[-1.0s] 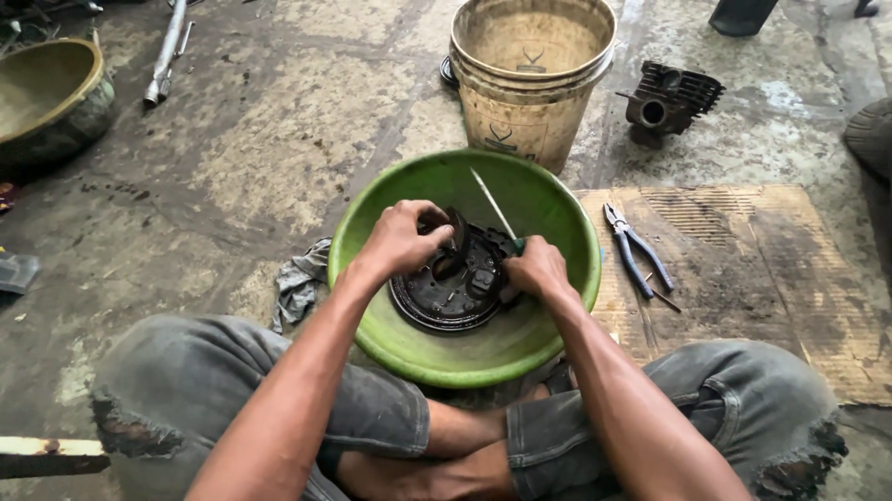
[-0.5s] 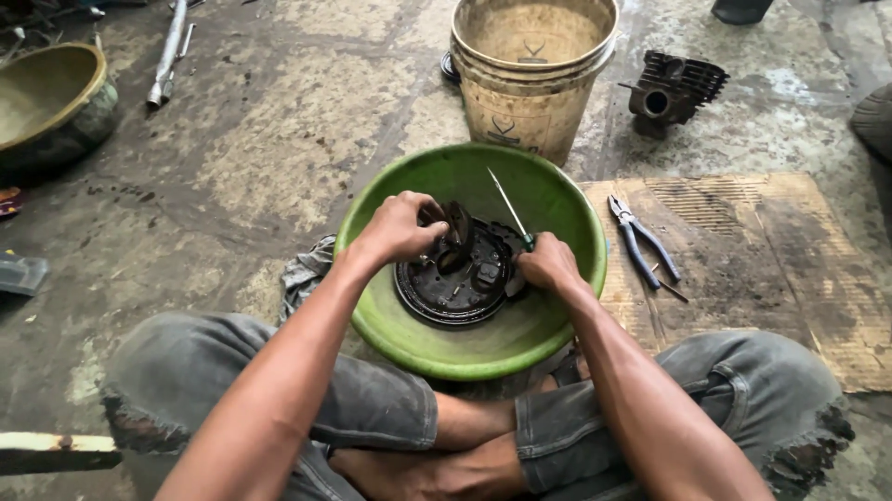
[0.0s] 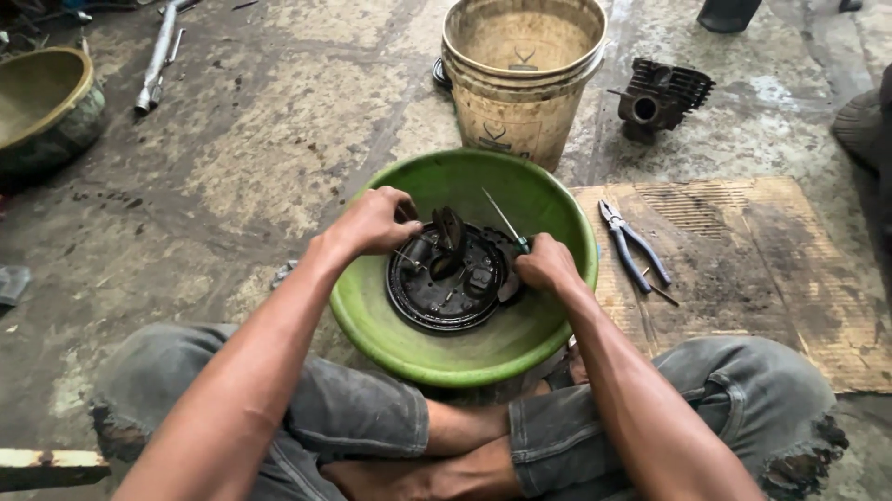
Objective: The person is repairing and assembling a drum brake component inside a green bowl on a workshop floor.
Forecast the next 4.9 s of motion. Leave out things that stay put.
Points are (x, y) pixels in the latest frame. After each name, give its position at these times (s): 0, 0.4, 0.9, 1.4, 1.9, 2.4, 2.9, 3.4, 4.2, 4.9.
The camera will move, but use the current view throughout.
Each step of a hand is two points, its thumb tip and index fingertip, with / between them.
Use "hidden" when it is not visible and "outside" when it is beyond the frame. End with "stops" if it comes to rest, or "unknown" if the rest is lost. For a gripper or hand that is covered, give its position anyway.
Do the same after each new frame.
green-handled screwdriver: (514, 235) (512, 239) (507, 242) (499, 243) (511, 244) (494, 229) (512, 229) (526, 240) (492, 262) (492, 262)
grey cloth rag: (286, 273) (286, 273) (286, 273) (286, 273) (286, 273) (286, 273) (286, 273) (337, 263) (530, 159) (490, 182)
left hand: (417, 226)/(410, 214) (415, 222)/(410, 216) (420, 226)/(413, 218) (437, 223)/(431, 213) (436, 222)/(429, 212) (434, 219)/(429, 208) (399, 202)/(390, 192) (337, 267)/(334, 258) (538, 171)/(534, 182) (429, 164)/(504, 158)
right hand: (524, 262)/(529, 257) (515, 265)/(531, 264) (513, 267)/(528, 265) (509, 267)/(523, 264) (517, 266)/(527, 263) (499, 254)/(508, 252) (524, 247)/(537, 241) (542, 255)/(541, 239) (542, 173)/(516, 177) (509, 191)/(506, 176)

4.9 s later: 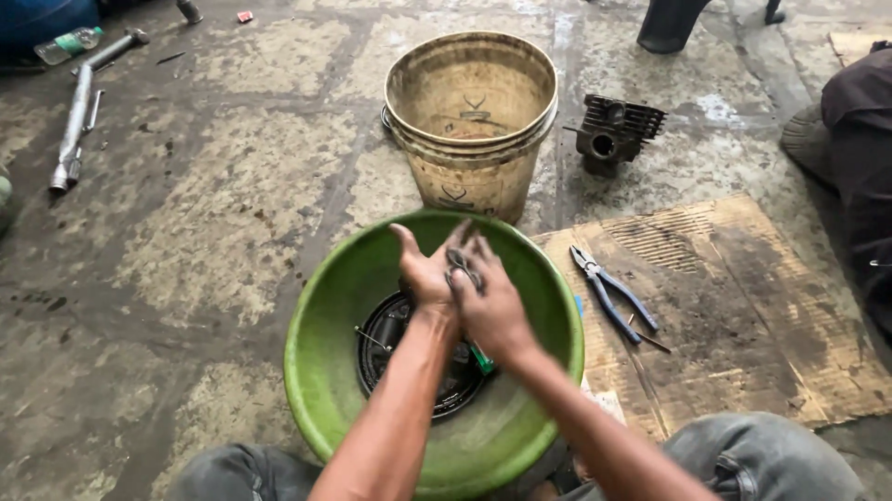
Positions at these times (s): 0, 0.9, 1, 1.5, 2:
left hand: (386, 231)/(471, 219) (366, 139)/(396, 168) (349, 95)/(371, 156) (430, 52)/(418, 89) (396, 138)/(358, 141)
right hand: (481, 257)/(475, 237) (504, 265)/(485, 247) (492, 266)/(474, 252) (494, 298)/(480, 284) (495, 301)/(492, 280)

